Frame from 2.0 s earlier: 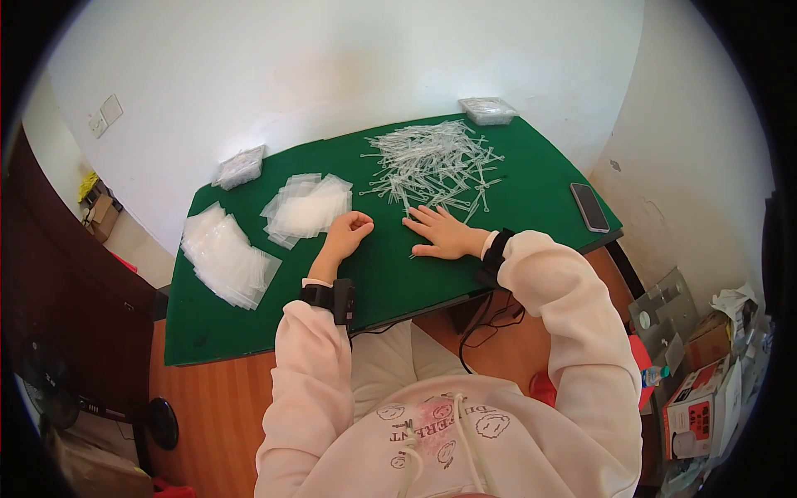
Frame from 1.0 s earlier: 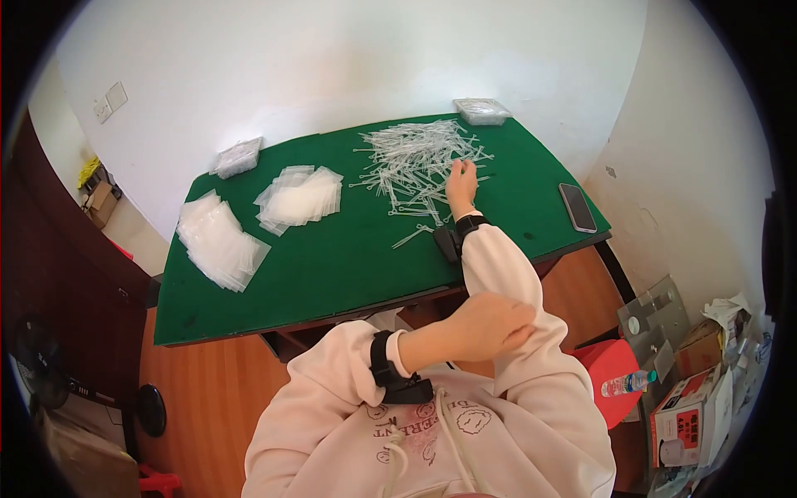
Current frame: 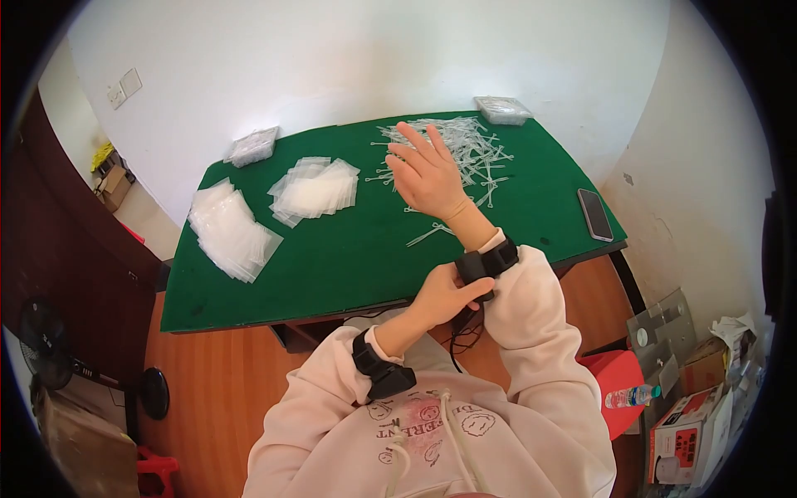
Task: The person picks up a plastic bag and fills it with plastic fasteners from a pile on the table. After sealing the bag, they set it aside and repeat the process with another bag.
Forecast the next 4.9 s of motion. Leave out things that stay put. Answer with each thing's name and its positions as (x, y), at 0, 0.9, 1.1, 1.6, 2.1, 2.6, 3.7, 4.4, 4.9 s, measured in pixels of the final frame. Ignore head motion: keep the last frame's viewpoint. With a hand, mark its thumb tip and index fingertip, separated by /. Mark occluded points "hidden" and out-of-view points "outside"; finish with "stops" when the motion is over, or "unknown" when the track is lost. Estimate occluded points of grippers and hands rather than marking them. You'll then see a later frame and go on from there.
bunch of clear plastic fasteners: hidden hidden hidden hidden hidden (452, 230) (414, 201) (399, 198) (407, 182)
left hand: (493, 278)/(487, 280) (436, 226)/(427, 223) (425, 208)/(416, 214) (400, 168)/(397, 178) (422, 206)/(415, 205) (438, 235)/(429, 228) (398, 210)/(394, 207) (400, 196)/(397, 195) (404, 178)/(401, 179)
right hand: (403, 171)/(397, 157) (473, 237)/(476, 230) (444, 242)/(449, 231) (364, 270)/(366, 277) (370, 276)/(367, 291) (468, 233)/(472, 224) (435, 193)/(436, 190) (447, 180)/(447, 175) (439, 181)/(436, 178)

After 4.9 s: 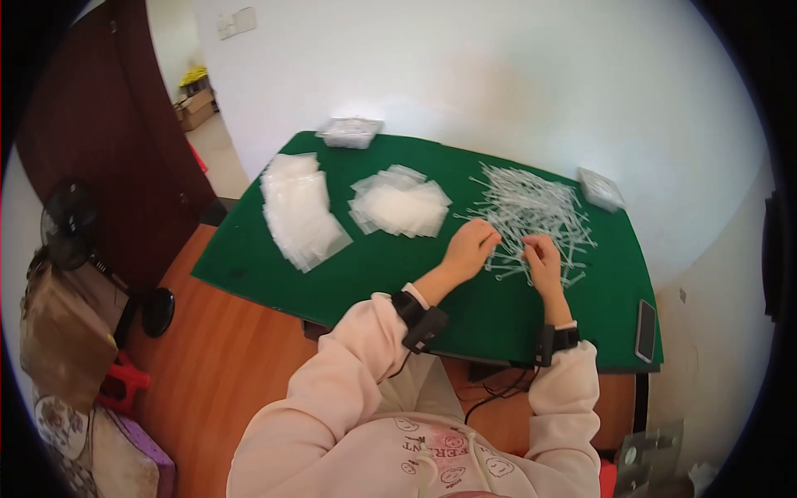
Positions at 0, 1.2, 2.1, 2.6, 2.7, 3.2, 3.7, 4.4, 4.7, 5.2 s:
bunch of clear plastic fasteners: (501, 242) (499, 257) (515, 258) (516, 260) (515, 261) (504, 260) (501, 259) (501, 255) (502, 254) (513, 259)
left hand: (499, 236)/(495, 235) (493, 256)/(496, 256) (495, 256)/(495, 251) (503, 250)/(507, 260) (505, 251)/(509, 260) (501, 256)/(503, 265) (489, 255)/(494, 254) (482, 256)/(485, 257) (489, 254)/(499, 251) (502, 248)/(502, 250)
right hand: (527, 249)/(526, 245) (513, 258)/(510, 254) (520, 249)/(514, 251) (519, 250)/(513, 253) (521, 251)/(514, 254) (511, 256)/(506, 261) (510, 262)/(512, 258) (521, 256)/(518, 254) (517, 254)/(511, 247) (519, 247)/(514, 253)

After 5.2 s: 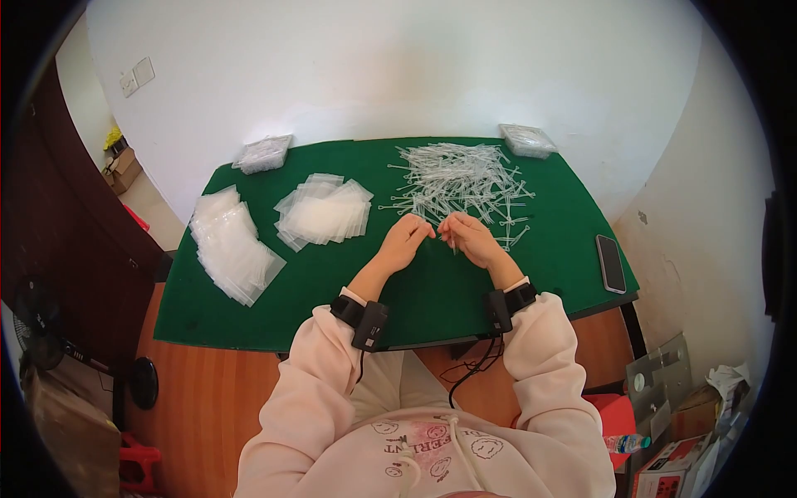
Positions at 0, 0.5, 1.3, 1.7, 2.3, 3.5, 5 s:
bunch of clear plastic fasteners: (445, 234) (431, 242) (438, 230) (444, 232) (467, 220) (376, 237) (373, 241)
left hand: (429, 227)/(431, 229) (432, 230)/(435, 238) (423, 229)/(428, 231) (426, 227)/(420, 230) (461, 227)/(451, 225) (380, 237)/(381, 225) (356, 224)/(360, 211)
right hand: (447, 220)/(445, 228) (443, 234)/(439, 237) (451, 224)/(455, 227) (471, 236)/(471, 234) (485, 203)/(484, 202) (380, 229)/(378, 217) (370, 242)/(365, 228)

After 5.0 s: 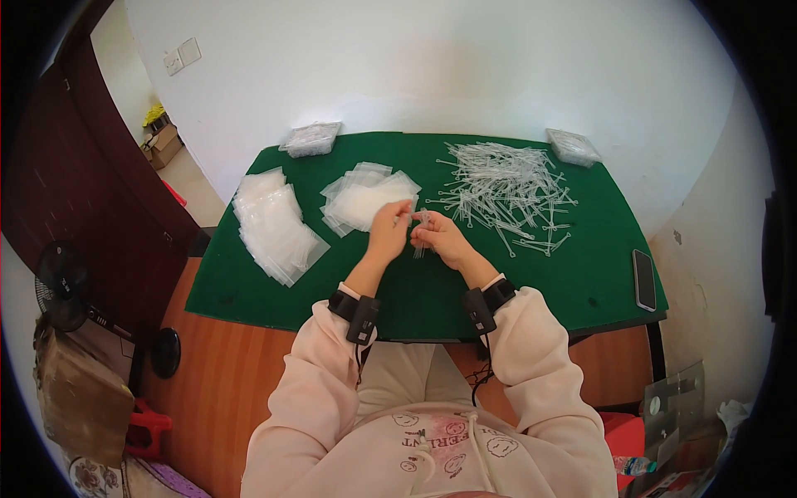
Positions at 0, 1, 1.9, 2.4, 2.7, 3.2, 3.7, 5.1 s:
bunch of clear plastic fasteners: (420, 233) (431, 233) (433, 229) (433, 230) (436, 224) stops
small clear zip bag: hidden hidden hidden hidden (392, 199) (384, 178) (420, 192) (425, 224)
left hand: (404, 215)/(408, 202) (392, 222)/(378, 207) (385, 211)/(383, 210) (382, 219)/(384, 209) (379, 223)/(387, 213) (397, 200)/(398, 195) (415, 216)/(411, 209) (433, 239)/(438, 206)
right hand: (416, 233)/(412, 219) (413, 237)/(417, 237) (417, 228)/(419, 232) (415, 230)/(419, 234) (422, 220)/(425, 226) (418, 225)/(424, 230) (415, 222)/(424, 218) (427, 217)/(432, 220)

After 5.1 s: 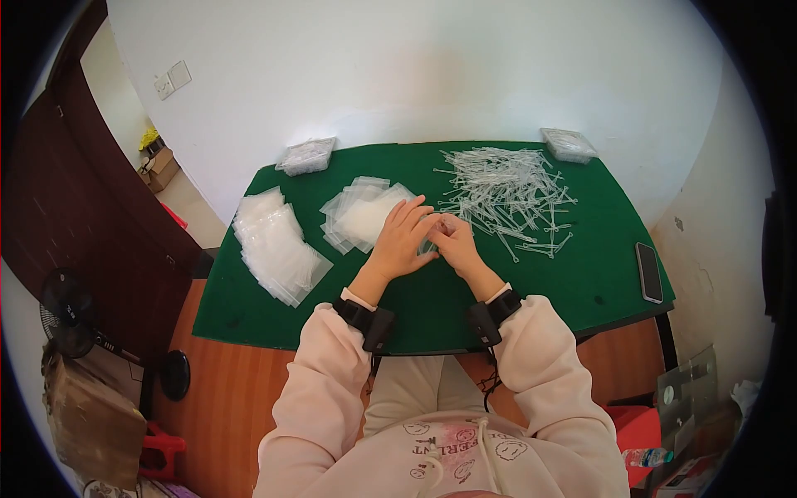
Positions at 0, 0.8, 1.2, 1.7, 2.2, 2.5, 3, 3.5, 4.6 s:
bunch of clear plastic fasteners: (437, 235) (450, 231) (430, 238) (414, 236) (420, 237) (422, 237) (431, 257) (411, 273) (408, 260)
small clear zip bag: (426, 237) (423, 235) (426, 239) (414, 236) (419, 231) (422, 229) (431, 250) (413, 271) (410, 257)
left hand: (435, 251)/(438, 218) (437, 252)/(425, 220) (439, 252)/(428, 223) (432, 245)/(426, 216) (411, 219)/(425, 217) (420, 230)/(424, 227) (424, 240)/(428, 242) (428, 245)/(428, 255) (405, 227)/(406, 230)
right hand: (427, 229)/(433, 232) (467, 207)/(453, 224) (439, 218)/(439, 224) (437, 220)/(438, 214) (425, 239)/(425, 232) (425, 237)/(426, 230) (436, 226)/(438, 229) (430, 230)/(431, 238) (430, 235)/(435, 243)

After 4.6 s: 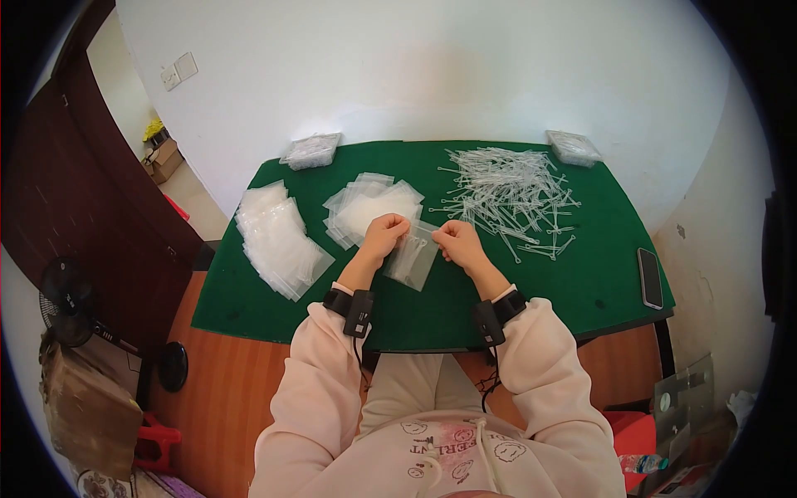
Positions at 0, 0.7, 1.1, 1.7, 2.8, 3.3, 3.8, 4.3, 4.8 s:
bunch of clear plastic fasteners: (410, 258) (433, 271) (439, 259) (420, 277) (433, 271) (435, 266) (405, 267) (407, 270) (428, 256)
small clear zip bag: (412, 254) (436, 269) (439, 254) (421, 275) (435, 268) (437, 262) (407, 263) (409, 267) (429, 249)
left hand: (408, 224)/(409, 228) (426, 240)/(424, 246) (413, 235)/(411, 239) (424, 242)/(423, 244) (428, 243)/(426, 249) (423, 239)/(421, 244) (414, 232)/(412, 234) (414, 234)/(414, 235) (406, 223)/(411, 220)
right hand: (433, 233)/(438, 241) (430, 234)/(434, 240) (448, 222)/(449, 229) (429, 246)/(432, 246) (431, 235)/(432, 237) (437, 230)/(439, 232) (431, 243)/(433, 245) (428, 245)/(433, 249) (443, 223)/(441, 231)

